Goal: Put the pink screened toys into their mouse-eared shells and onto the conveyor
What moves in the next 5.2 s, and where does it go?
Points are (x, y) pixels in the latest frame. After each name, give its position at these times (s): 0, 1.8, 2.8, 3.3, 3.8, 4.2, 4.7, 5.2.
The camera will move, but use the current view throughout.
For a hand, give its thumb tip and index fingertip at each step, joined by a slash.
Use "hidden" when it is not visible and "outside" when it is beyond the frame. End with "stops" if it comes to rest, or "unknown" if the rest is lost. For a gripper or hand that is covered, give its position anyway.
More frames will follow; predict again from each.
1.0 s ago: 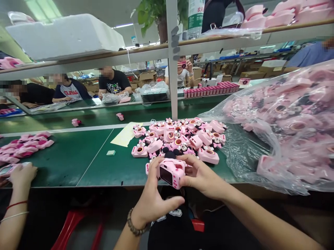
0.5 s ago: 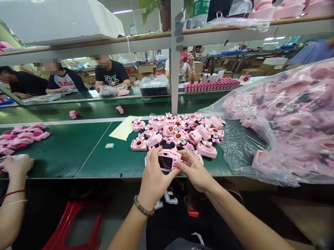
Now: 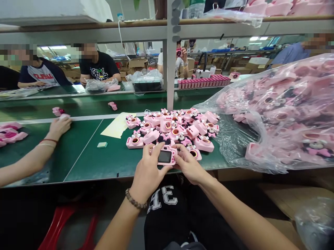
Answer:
pink screened toy in mouse-eared shell: (167, 156) (165, 107) stops
pink screened toy camera: (113, 106) (113, 106) (113, 106) (113, 105) (92, 95) (114, 151) (112, 155) (112, 154)
pink mouse-eared shell: (135, 142) (135, 142) hidden hidden hidden (131, 153) stops
right hand: (172, 153)/(172, 150) (143, 105)/(148, 103) (124, 110)/(122, 106) (120, 110)/(119, 106) (125, 115)/(118, 103) (134, 158)/(130, 145) (124, 153)/(128, 152) (129, 148)/(130, 148)

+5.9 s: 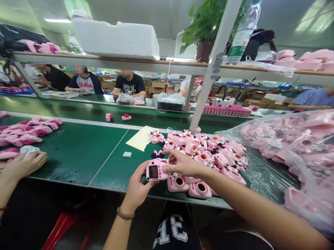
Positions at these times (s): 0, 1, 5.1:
pink screened toy camera: (157, 171) (179, 177) (217, 122)
pink mouse-eared shell: (157, 169) (172, 173) (216, 122)
left hand: (158, 176)/(153, 161) (191, 191)/(183, 165) unknown
right hand: (162, 168)/(161, 154) (193, 180)/(193, 174) (203, 124)/(204, 125)

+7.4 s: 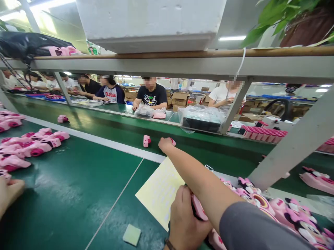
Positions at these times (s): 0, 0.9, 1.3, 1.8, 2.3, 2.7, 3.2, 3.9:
pink mouse-eared shell: (199, 207) outside hidden hidden hidden hidden hidden hidden

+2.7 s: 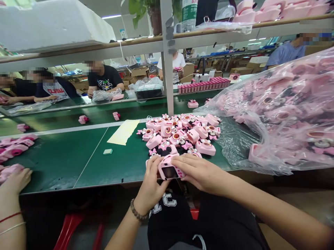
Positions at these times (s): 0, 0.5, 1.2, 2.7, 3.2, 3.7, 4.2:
pink screened toy camera: (170, 170) (173, 171) (169, 167) (194, 106) (192, 107) stops
pink mouse-eared shell: (169, 166) (172, 167) (168, 164) (196, 107) (193, 107) (190, 107) (190, 107)
pink mouse-eared shell: (152, 164) (152, 164) (152, 164) (152, 164) (153, 163) (153, 162) (140, 160)
left hand: (168, 178)/(165, 160) (185, 182)/(170, 158) (179, 176)/(170, 153) unknown
right hand: (184, 178)/(170, 167) (183, 179)/(183, 166) (181, 165)/(183, 162) (182, 101)/(187, 102) unknown

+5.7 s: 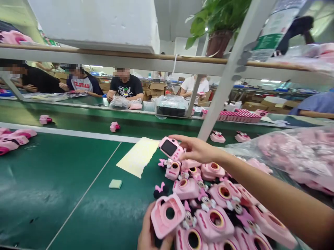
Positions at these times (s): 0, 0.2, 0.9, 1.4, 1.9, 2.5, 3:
pink screened toy camera: (171, 148) (229, 248) outside outside outside outside outside
pink mouse-eared shell: (168, 215) (180, 216) outside outside outside outside outside
left hand: (169, 222)/(156, 203) (192, 239)/(177, 206) outside outside outside outside outside
right hand: (177, 159)/(168, 136) outside/(207, 204) outside/(264, 245) outside outside outside outside

